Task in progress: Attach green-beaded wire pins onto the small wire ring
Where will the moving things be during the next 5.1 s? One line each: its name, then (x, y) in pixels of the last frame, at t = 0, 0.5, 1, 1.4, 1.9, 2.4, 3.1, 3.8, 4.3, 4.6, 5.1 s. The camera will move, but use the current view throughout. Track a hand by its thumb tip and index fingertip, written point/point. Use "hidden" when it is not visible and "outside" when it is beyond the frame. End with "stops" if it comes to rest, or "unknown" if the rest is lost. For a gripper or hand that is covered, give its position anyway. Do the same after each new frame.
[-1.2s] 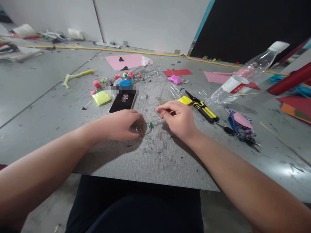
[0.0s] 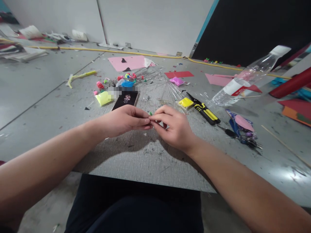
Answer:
thin wire pin: hidden hidden hidden hidden hidden hidden (167, 120) (152, 115) (143, 111) stops
left hand: (150, 122)/(155, 125) (152, 122)/(152, 126) (149, 119)/(148, 123) (151, 121)/(150, 125) (149, 124)/(149, 129) (150, 123)/(153, 122) (150, 114)/(150, 118) (150, 117)/(150, 115) stops
right hand: (154, 122)/(148, 123) (153, 124)/(150, 124) (172, 101)/(173, 115) (151, 122)/(149, 121) (149, 125)/(146, 125) (153, 116)/(155, 116) (153, 117)/(151, 117) (150, 123)/(151, 126) (145, 131)/(154, 136) (145, 135)/(156, 135) (144, 137)/(154, 136)

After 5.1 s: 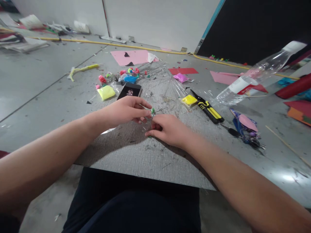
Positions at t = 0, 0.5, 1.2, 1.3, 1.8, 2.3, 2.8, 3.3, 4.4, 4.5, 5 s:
left hand: (152, 113)/(152, 111) (152, 114)/(153, 112) (152, 114)/(153, 112) (152, 114)/(152, 111) (144, 118)/(149, 118) (151, 122)/(148, 124) (153, 119)/(152, 123) (153, 122)/(149, 124) (152, 116)/(148, 118) (152, 115)/(147, 118) (152, 114)/(144, 120)
right hand: (146, 133)/(155, 132) (152, 122)/(153, 127) (159, 123)/(152, 126) (156, 128)/(151, 128) (153, 128)/(154, 127) (154, 122)/(151, 124) (155, 120)/(151, 121) (154, 123)/(152, 125) (149, 127)/(152, 130) (148, 129)/(154, 134) (150, 122)/(161, 128)

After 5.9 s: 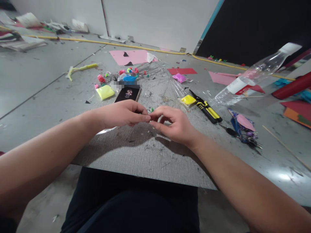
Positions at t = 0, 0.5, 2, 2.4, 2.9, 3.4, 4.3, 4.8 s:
green clay piece: hidden hidden hidden hidden (140, 113) (142, 114) (147, 115) (146, 117)
left hand: (152, 120)/(147, 124) (151, 119)/(144, 122) (152, 118)/(143, 121) (150, 121)/(146, 121) (146, 120)/(147, 114) (147, 117)/(147, 111) (149, 121)/(149, 117) (150, 121)/(148, 121)
right hand: (150, 123)/(148, 121) (150, 127)/(152, 129) (150, 128)/(153, 131) (148, 124)/(153, 129) (149, 130)/(153, 134) (147, 135)/(153, 132) (150, 121)/(149, 119) (155, 118)/(154, 123)

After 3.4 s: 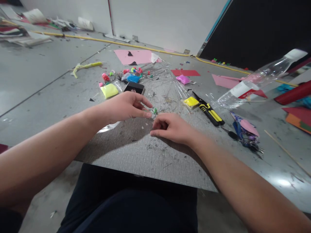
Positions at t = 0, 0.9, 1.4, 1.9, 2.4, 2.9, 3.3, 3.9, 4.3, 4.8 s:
green clay piece: (146, 113) (151, 115) (150, 116) (150, 117) (150, 118) (146, 126) (148, 124) (146, 121) hidden hidden
thin wire pin: hidden hidden hidden hidden (146, 110) hidden hidden hidden (164, 117) (167, 116)
left hand: (150, 117)/(150, 111) (153, 120)/(153, 117) (154, 121)/(152, 120) (148, 122)/(146, 122) (151, 123)/(152, 116) (146, 130)/(148, 128) (149, 128)/(152, 126) (147, 124)/(151, 123) (143, 118)/(145, 118) (145, 118)/(143, 118)
right hand: (150, 134)/(156, 132) (154, 120)/(153, 119) (158, 118)/(158, 123) (157, 116)/(157, 118) (152, 120)/(149, 120) (159, 112)/(162, 120) (154, 119)/(152, 122) (157, 116)/(155, 119) (156, 118)/(156, 119) (158, 115)/(155, 113)

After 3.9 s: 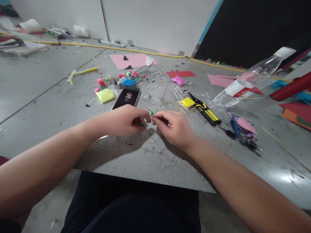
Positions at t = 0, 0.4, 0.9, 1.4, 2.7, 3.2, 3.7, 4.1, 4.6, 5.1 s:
green clay piece: (142, 125) hidden hidden hidden (136, 124) hidden hidden hidden hidden hidden
left hand: (144, 128)/(148, 126) (139, 122)/(142, 122) (141, 121)/(140, 122) (142, 125)/(142, 124) (131, 97)/(126, 97) (150, 129)/(146, 132) (148, 132)/(146, 133) (148, 129)/(145, 132) (146, 131)/(143, 132) (144, 133)/(140, 133)
right hand: (153, 120)/(152, 123) (152, 121)/(153, 123) (154, 118)/(151, 117) (154, 118)/(150, 117) (153, 119)/(152, 117) (150, 129)/(147, 129) (150, 130)/(144, 129) (149, 129)/(144, 126) (148, 129)/(145, 128) (144, 134)/(148, 129)

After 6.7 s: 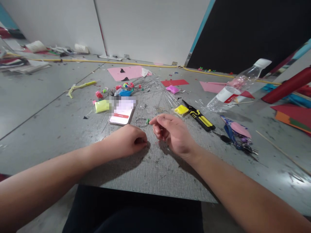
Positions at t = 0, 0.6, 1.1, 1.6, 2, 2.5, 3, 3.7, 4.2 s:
tiny green clay bead: hidden hidden (153, 129) (151, 129) (150, 129) (150, 130) (149, 130) (147, 130) (147, 132)
left hand: (144, 145)/(146, 149) (145, 134)/(146, 136) (145, 128)/(146, 127) (150, 131)/(150, 132) (150, 132)/(150, 131) (150, 133)/(149, 129) (150, 133)/(151, 131) (149, 136)/(148, 132) (148, 136)/(146, 135)
right hand: (156, 117)/(151, 126) (165, 112)/(162, 128) (150, 129)/(147, 143) (150, 130)/(146, 142) (148, 129)/(146, 141) (148, 130)/(146, 143) (148, 131)/(145, 144) (149, 129)/(146, 144) (146, 132)/(142, 147)

